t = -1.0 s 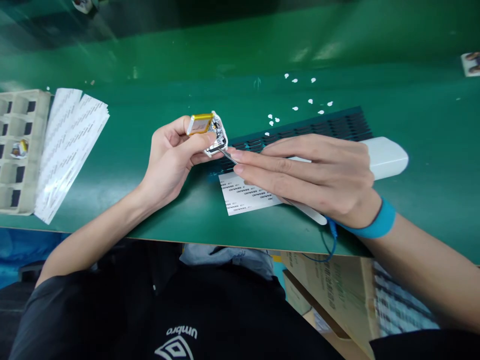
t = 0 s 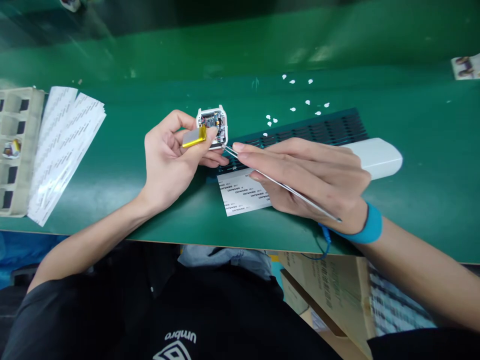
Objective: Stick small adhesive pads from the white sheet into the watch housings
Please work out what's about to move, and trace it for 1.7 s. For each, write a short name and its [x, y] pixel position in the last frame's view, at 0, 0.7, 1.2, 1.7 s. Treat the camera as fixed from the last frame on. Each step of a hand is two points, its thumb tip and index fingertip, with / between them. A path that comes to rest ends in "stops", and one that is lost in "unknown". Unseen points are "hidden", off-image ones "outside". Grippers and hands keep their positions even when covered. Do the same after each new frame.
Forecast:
metal tweezers: [283, 184] [285, 181] [284, 181] [314, 146]
white watch housing with yellow-edged battery: [212, 129] [185, 121] [100, 2] [100, 2]
left hand: [228, 126]/[198, 136] [199, 129]/[186, 130] [186, 115]/[178, 89] [232, 190]/[248, 172]
right hand: [255, 168]/[237, 163] [254, 170]/[237, 164] [255, 169]/[239, 160] [287, 135]/[272, 108]

